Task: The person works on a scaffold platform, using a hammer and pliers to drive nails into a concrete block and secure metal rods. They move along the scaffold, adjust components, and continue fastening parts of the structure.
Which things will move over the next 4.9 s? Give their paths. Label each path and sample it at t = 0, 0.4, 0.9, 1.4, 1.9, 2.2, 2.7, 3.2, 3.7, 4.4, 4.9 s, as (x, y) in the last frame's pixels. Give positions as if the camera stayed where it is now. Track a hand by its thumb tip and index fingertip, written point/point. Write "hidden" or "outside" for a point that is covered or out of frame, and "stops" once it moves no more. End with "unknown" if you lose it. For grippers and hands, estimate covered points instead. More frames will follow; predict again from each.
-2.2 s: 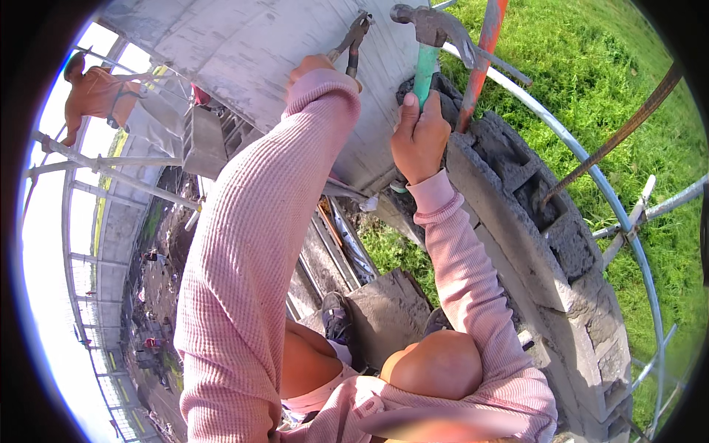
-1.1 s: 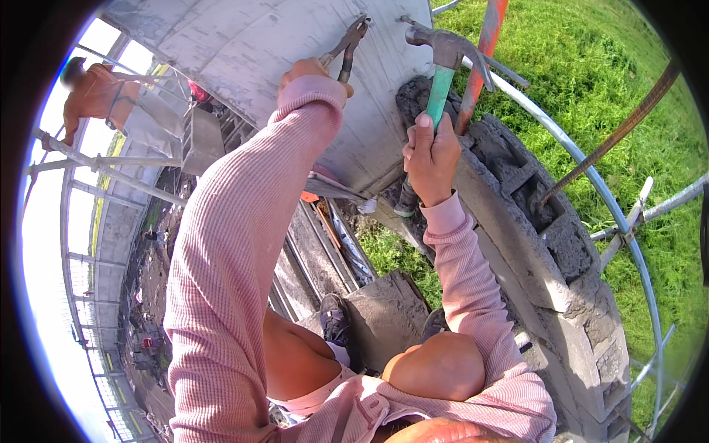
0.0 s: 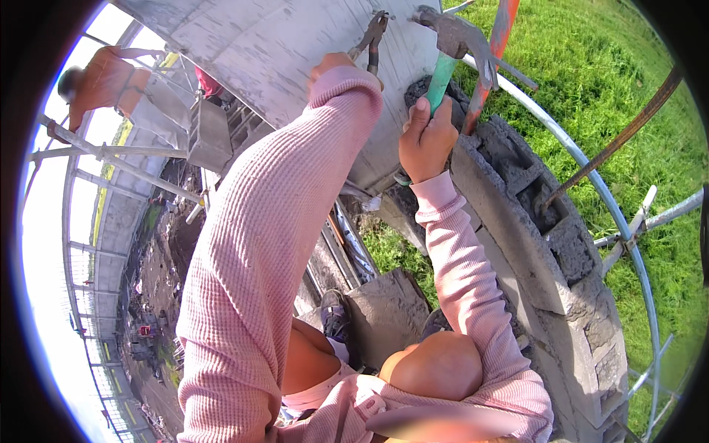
claw hammer with green handle: (442, 75) (428, 70) (436, 64) (471, 88) (433, 62) (420, 66) (468, 89) (467, 90) (460, 103) (437, 226) (447, 247)
metal pliers: (371, 39) (372, 39) (377, 37) (378, 37) (378, 38) (378, 39) (374, 39) (364, 41) (368, 42) (362, 101) (392, 192)
left hand: (377, 87)/(346, 75) (377, 87)/(348, 79) (387, 85)/(365, 83) (393, 84)/(366, 84) (394, 83)/(370, 84) (392, 89)/(370, 87) (393, 82)/(367, 84) (378, 84)/(351, 80) (380, 86)/(352, 81) (380, 119)/(351, 130) (408, 212)/(406, 212)
right hand: (421, 95)/(426, 104) (415, 91)/(420, 99) (421, 89)/(428, 100) (434, 91)/(437, 99) (421, 85)/(427, 93) (409, 83)/(419, 89) (438, 100)/(436, 105) (445, 118)/(441, 124) (426, 98)/(431, 100) (430, 245)/(430, 247) (442, 264)/(447, 270)

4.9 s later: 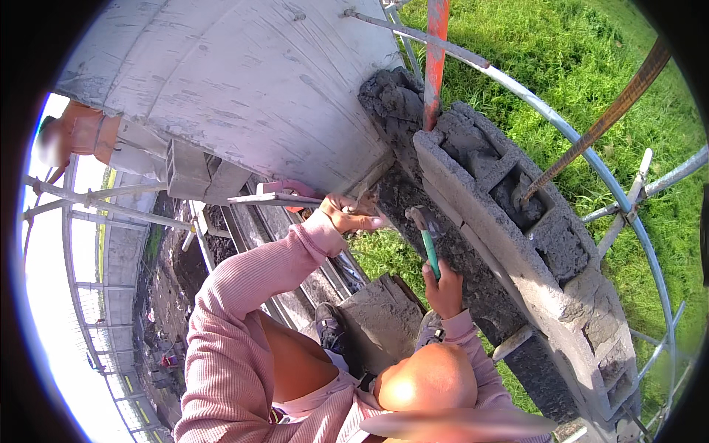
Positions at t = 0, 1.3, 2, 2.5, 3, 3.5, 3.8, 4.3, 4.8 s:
claw hammer with green handle: (430, 248) (428, 285) outside outside outside hidden hidden hidden hidden
metal pliers: (358, 204) (375, 259) (356, 281) (460, 357) (617, 430) outside outside outside hidden
left hand: (377, 224)/(376, 222) (382, 266)/(382, 264) (372, 290)/(358, 292) (392, 373)/(435, 368) (612, 439)/(616, 425) outside outside outside unknown
right hand: (426, 267)/(433, 272) (425, 309)/(429, 306) outside outside outside outside unknown

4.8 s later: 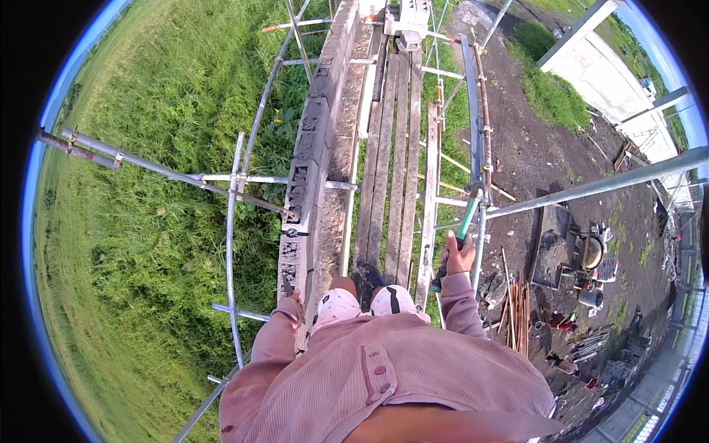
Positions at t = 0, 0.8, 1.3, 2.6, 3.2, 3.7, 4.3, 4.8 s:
claw hammer with green handle: (469, 217) outside outside (421, 6) (424, 14) (417, 6) stops
metal pliers: (289, 289) (320, 148) (329, 115) (356, 13) (371, 21) (373, 24) stops
left hand: (297, 292)/(295, 295) (327, 153)/(326, 155) (337, 116)/(339, 119) (353, 12)/(357, 13) (373, 20)/(374, 21) (377, 25)/(374, 27) stops
right hand: (449, 236)/(453, 239) outside (461, 3)/(462, 7) (422, 10)/(427, 12) (425, 19)/(428, 17) outside/(359, 1) stops

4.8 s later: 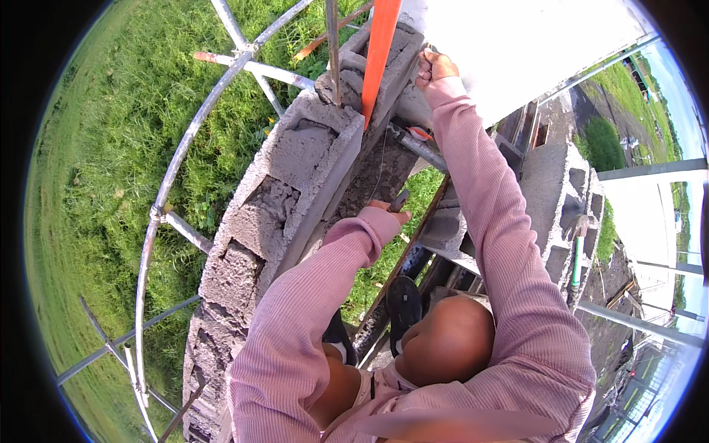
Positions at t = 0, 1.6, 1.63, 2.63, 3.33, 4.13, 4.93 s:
metal pliers: (398, 202) (388, 137) (387, 135) (401, 191) (409, 213) (422, 222) (429, 205)
small nail: hidden (435, 144) (435, 144) (426, 196) (434, 202) (442, 209) (456, 191)
left hand: (404, 216)/(392, 222) (421, 135)/(420, 137) (420, 140)/(417, 144) (410, 199)/(409, 198) (407, 229)/(405, 226) (430, 236)/(421, 240) (415, 239)/(424, 221)
right hand: (426, 49)/(424, 55) (442, 164)/(435, 180) (442, 166)/(435, 182) (428, 207)/(418, 217) (433, 204)/(432, 218) (442, 217)/(428, 207) (468, 197)/(459, 193)

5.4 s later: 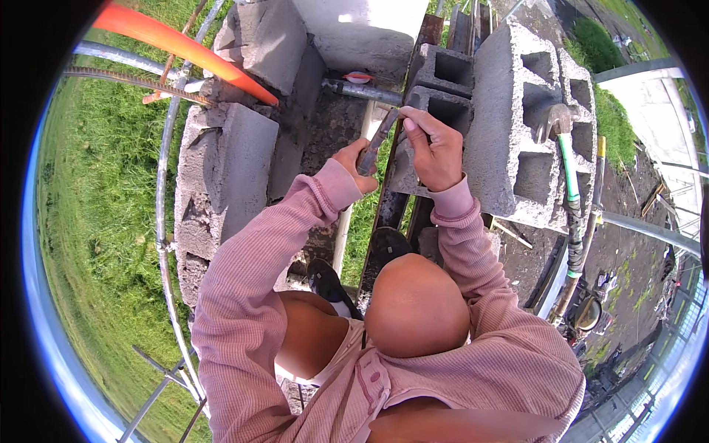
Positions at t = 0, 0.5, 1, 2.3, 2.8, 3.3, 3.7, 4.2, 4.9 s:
claw hammer with green handle: (571, 177) (571, 177) (577, 162) (449, 51) (418, 43) (413, 36) (406, 29) outside outside
metal pliers: (378, 140) (363, 53) outside outside outside outside outside outside hidden
small nail: (397, 112) (360, 16) outside hidden hidden hidden hidden hidden hidden
left hand: (372, 181)/(371, 161) (393, 84)/(363, 76) outside outside outside outside outside outside outside
right hand: (410, 119)/(402, 110) (501, 139)/(515, 103) (576, 178)/(585, 186) (439, 66)/(459, 89) (401, 55)/(428, 74) (410, 50)/(416, 66) (397, 43)/(411, 56) outside outside

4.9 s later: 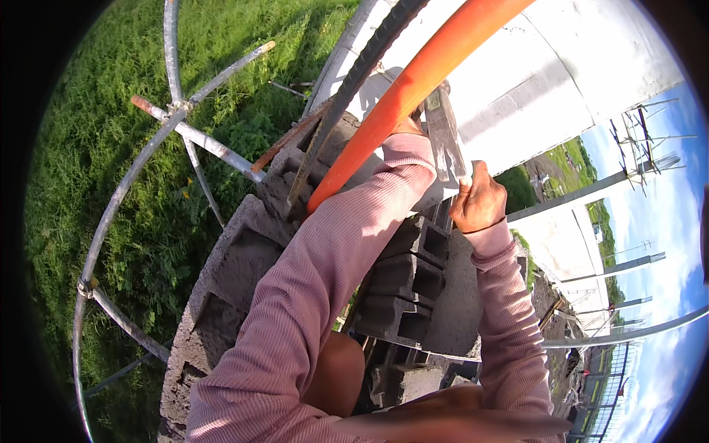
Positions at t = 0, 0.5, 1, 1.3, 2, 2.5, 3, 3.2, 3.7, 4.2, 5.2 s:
claw hammer with green handle: (454, 164) (446, 161) (461, 186) (448, 225) (468, 203) (477, 190) (455, 168) (442, 158) (439, 172) (448, 153) (440, 208)
left hand: (423, 122)/(416, 123) (421, 123)/(414, 121) (424, 125)/(412, 119) (427, 121)/(414, 114) (437, 124)/(420, 115) (427, 126)/(412, 115) (424, 125)/(411, 116) (419, 127)/(406, 117) (417, 128)/(403, 116) (416, 128)/(404, 126) (416, 129)/(403, 124)
right hand: (464, 176)/(470, 171) (452, 181)/(459, 173) (452, 198)/(460, 188) (450, 231)/(455, 215) (454, 229)/(460, 213) (465, 212)/(460, 206) (455, 189)/(458, 181) (452, 180)/(453, 181) (448, 183)/(455, 182) (451, 178)/(452, 173) (447, 191)/(452, 186)

